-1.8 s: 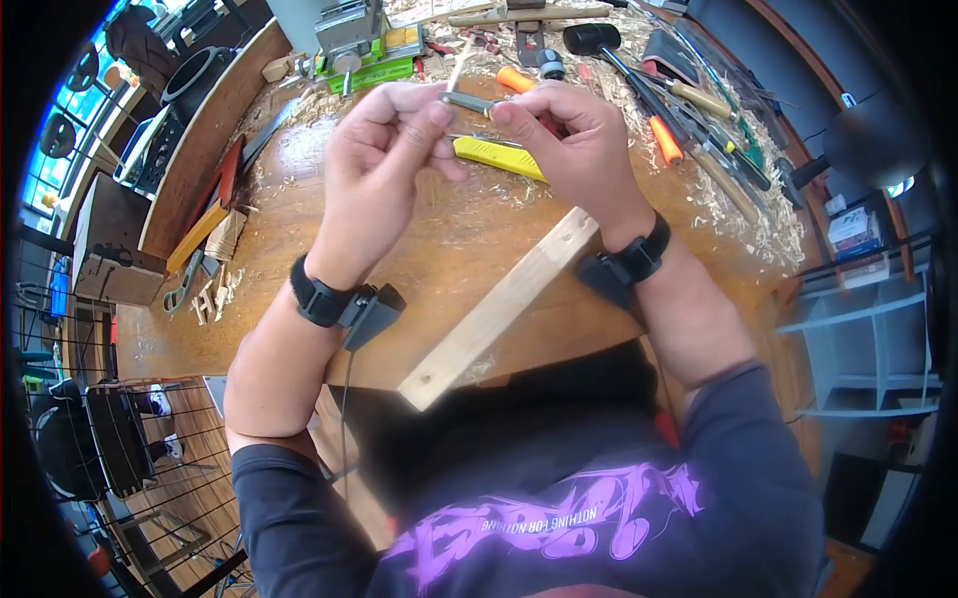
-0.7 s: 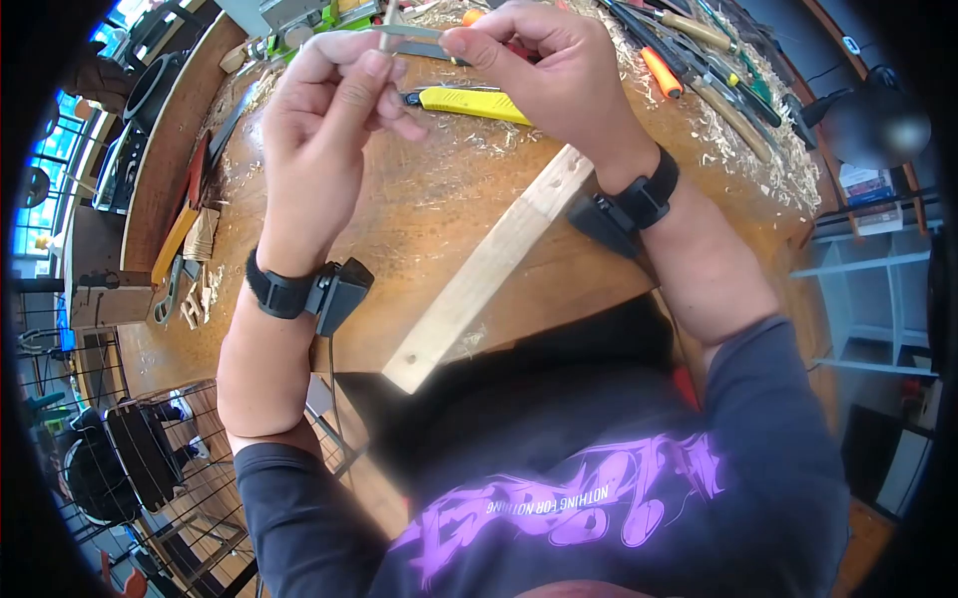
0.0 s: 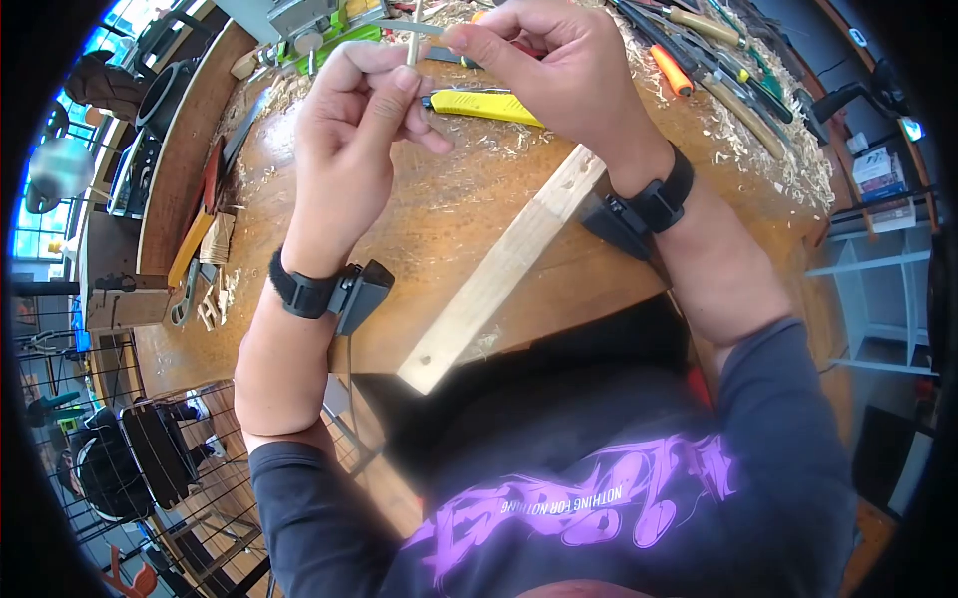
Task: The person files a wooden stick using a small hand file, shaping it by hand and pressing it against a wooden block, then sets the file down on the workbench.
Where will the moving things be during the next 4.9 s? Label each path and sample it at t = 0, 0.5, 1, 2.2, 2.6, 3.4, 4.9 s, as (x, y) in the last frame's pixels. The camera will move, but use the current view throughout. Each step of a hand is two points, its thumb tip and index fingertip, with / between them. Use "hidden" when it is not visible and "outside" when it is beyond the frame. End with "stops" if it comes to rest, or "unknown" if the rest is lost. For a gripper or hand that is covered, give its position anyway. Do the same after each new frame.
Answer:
thin wooden stick: (415, 39) (389, 24) (375, 17) (419, 50) (407, 42) (387, 45) (397, 60)
small metal hand file: (428, 30) (445, 21) (436, 49) (435, 25) (445, 27) (434, 62) (454, 71)
left hand: (400, 79)/(414, 55) (377, 65)/(397, 30) (372, 60)/(396, 31) (404, 73)/(432, 46) (384, 68)/(416, 41) (398, 70)/(411, 55) (275, 57)/(311, 48)
right hand: (458, 37)/(462, 49) (465, 39)/(470, 42) (454, 63)/(461, 64) (462, 43)/(464, 47) (462, 46)/(465, 50) (433, 88)/(447, 82) (438, 94)/(449, 95)

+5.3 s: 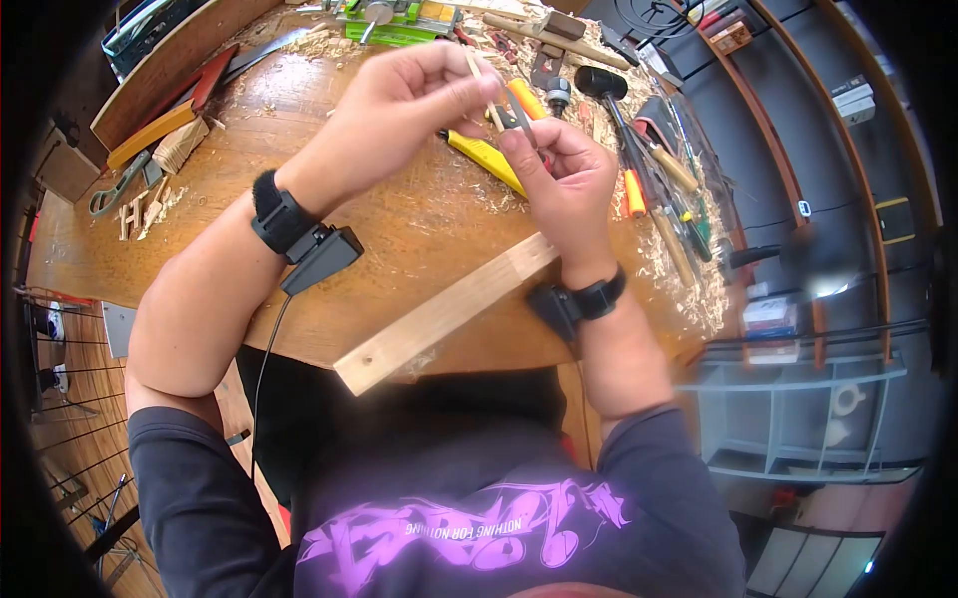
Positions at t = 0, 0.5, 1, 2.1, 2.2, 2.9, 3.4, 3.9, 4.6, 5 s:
small metal hand file: (524, 124) (530, 120) (532, 119) (546, 113) (547, 110) (550, 102) (537, 100) (513, 104) stops
left hand: (486, 90)/(497, 91) (474, 82)/(492, 73) (497, 106)/(507, 107) (489, 94)/(497, 87) (491, 97)/(499, 87) (493, 97)/(498, 74) (489, 92)/(498, 70) (492, 100)/(501, 62) (489, 85)/(505, 65) (480, 80)/(492, 69)
right hand: (504, 139)/(506, 144) (509, 135)/(508, 142) (507, 134)/(505, 142) (522, 127)/(507, 144) (523, 125)/(506, 142) (529, 118)/(508, 132) (549, 108)/(500, 134) (523, 119)/(499, 135) stops

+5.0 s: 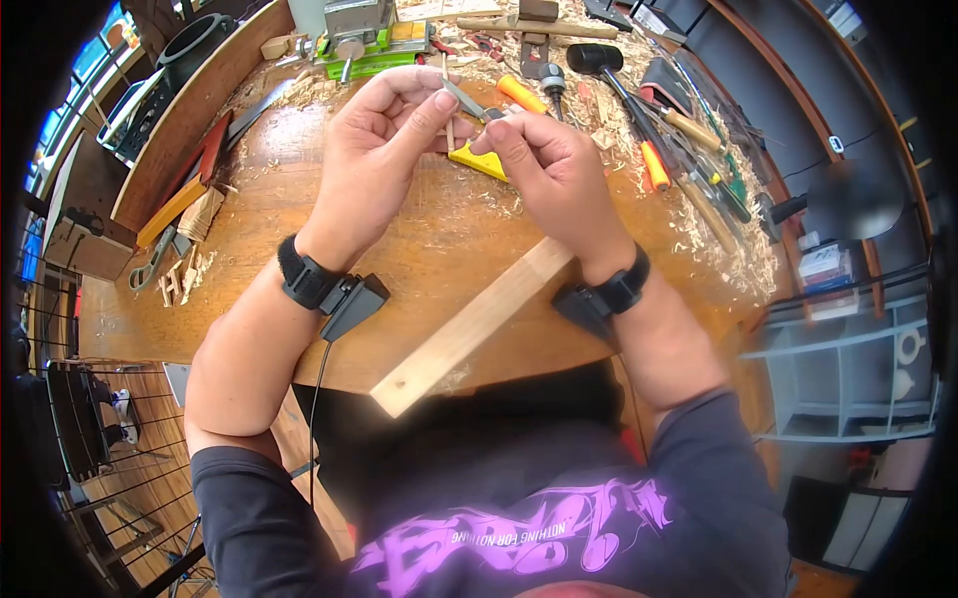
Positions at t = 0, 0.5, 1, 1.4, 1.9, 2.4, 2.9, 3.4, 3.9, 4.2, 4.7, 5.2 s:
thin wooden stick: (448, 103) (455, 103) (458, 103) (455, 102) (502, 143) (416, 64) (413, 61) (422, 67) (431, 80) (434, 80) (427, 74) (421, 66)
small metal hand file: (479, 114) (478, 112) (483, 115) (523, 91) (532, 91) (482, 107) (475, 111) stops
left hand: (440, 98)/(452, 82) (437, 102)/(447, 81) (436, 97)/(445, 78) (439, 99)/(448, 90) (490, 158)/(497, 158) (426, 83)/(435, 80) (423, 87)/(429, 77) (424, 91)/(433, 80) (433, 104)/(444, 96) (436, 104)/(445, 94) (431, 98)/(437, 89) (420, 92)/(434, 82)
right hand: (491, 130)/(481, 141) (492, 132)/(485, 148) (492, 132)/(488, 138) (506, 115)/(503, 113) (517, 108)/(510, 109) (502, 124)/(491, 150) (494, 130)/(488, 160) (493, 131)/(491, 169) stops

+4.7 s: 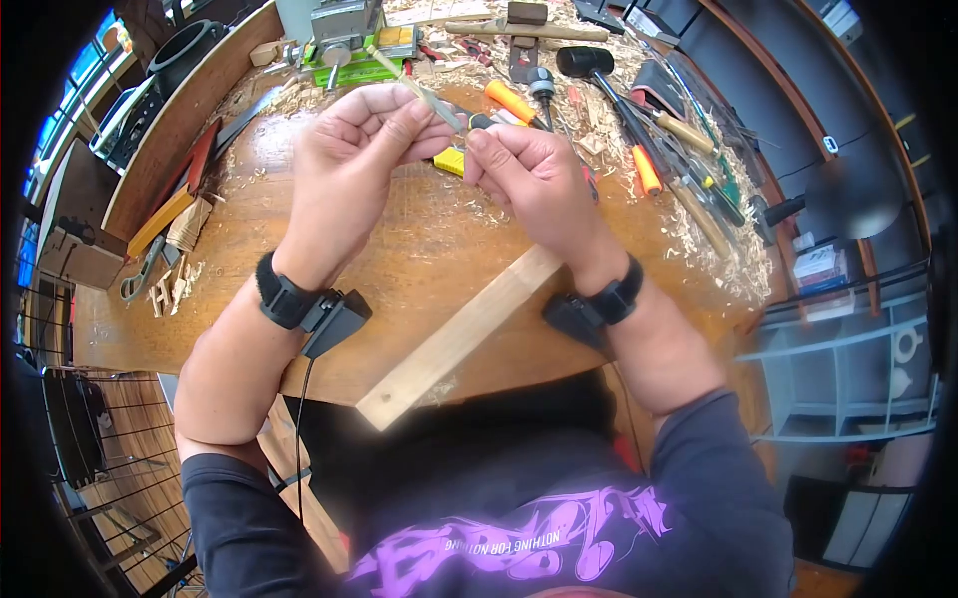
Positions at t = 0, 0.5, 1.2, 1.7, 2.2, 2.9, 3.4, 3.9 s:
thin wooden stick: (407, 81) (401, 74) (409, 81) (408, 81) (397, 71) (387, 65) (482, 121) (483, 123)
small metal hand file: (455, 124) (459, 125) (454, 123) (456, 123) (458, 126) (489, 102) (523, 80) (527, 79)
left hand: (411, 106)/(419, 96) (400, 100)/(415, 90) (411, 109)/(425, 98) (409, 106)/(420, 97) (399, 97)/(412, 86) (386, 87)/(410, 76) (454, 149)/(465, 144) (462, 145)/(467, 144)
right hand: (472, 138)/(472, 184) (472, 139)/(474, 182) (470, 137)/(472, 182) (469, 138)/(470, 181) (469, 139)/(471, 182) (503, 119)/(486, 162) (502, 123)/(490, 114) (510, 115)/(500, 108)

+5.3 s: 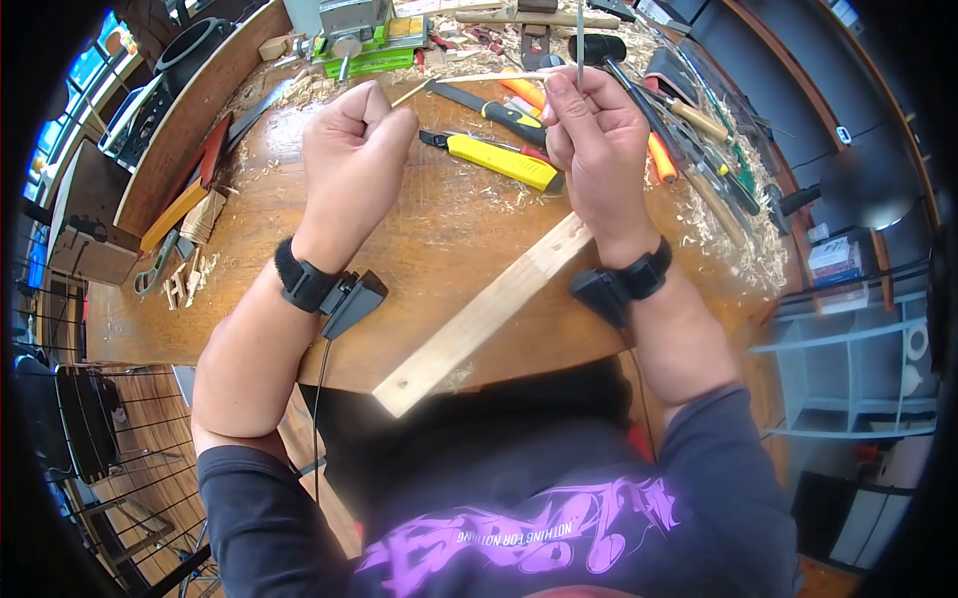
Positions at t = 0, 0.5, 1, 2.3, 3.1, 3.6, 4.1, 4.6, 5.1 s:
thin wooden stick: (504, 76) (490, 85) (475, 88) (445, 93) (453, 110) (459, 124) stops
small metal hand file: (581, 63) (569, 64) (549, 70) (505, 107) (477, 110) (473, 112) (468, 112) stops
left hand: (414, 108)/(387, 140) (464, 118)/(460, 95) (430, 91)/(431, 87) (425, 85)/(440, 77) (439, 104)/(437, 72) (444, 113)/(438, 95) stops
right hand: (556, 83)/(546, 81) (551, 84)/(539, 90) (530, 94)/(522, 100) (490, 133)/(493, 146) (492, 120)/(484, 145) (485, 120)/(478, 142) (484, 123)/(480, 144) (483, 121)/(477, 140) (479, 121)/(468, 139)

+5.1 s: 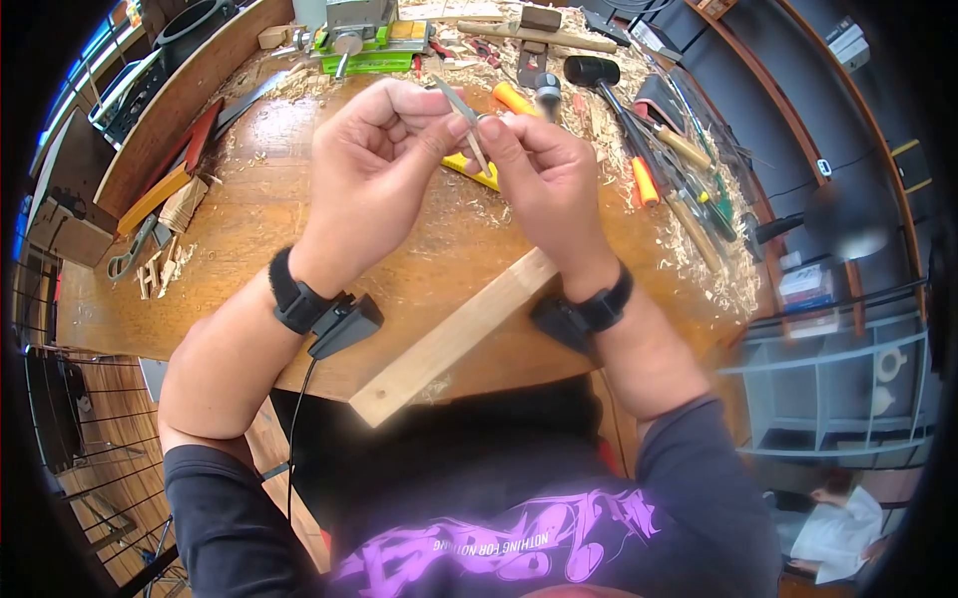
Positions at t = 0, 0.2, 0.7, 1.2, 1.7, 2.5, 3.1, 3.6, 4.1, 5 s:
thin wooden stick: (469, 133) (469, 125) (456, 113) (468, 102) (465, 108) (461, 116) (458, 124) (463, 131) (467, 133) (458, 113)
small metal hand file: (470, 117) (496, 109) (507, 122) (514, 115) (513, 118) (486, 117) (474, 121) stops
left hand: (450, 128)/(449, 107) (451, 118)/(452, 93) (440, 106)/(449, 91) (433, 87)/(459, 94) (451, 107)/(472, 93) (439, 96)/(452, 81) (443, 107)/(445, 87) (446, 112)/(443, 93) (450, 120)/(445, 101) (440, 97)/(436, 74)
right hand: (481, 133)/(467, 149) (500, 128)/(482, 141) (477, 150)/(480, 144) (495, 138)/(490, 135) (489, 144)/(484, 139) (504, 131)/(483, 153) (490, 136)/(478, 158) (480, 136)/(474, 159) (478, 136)/(469, 160) (490, 132)/(469, 157)

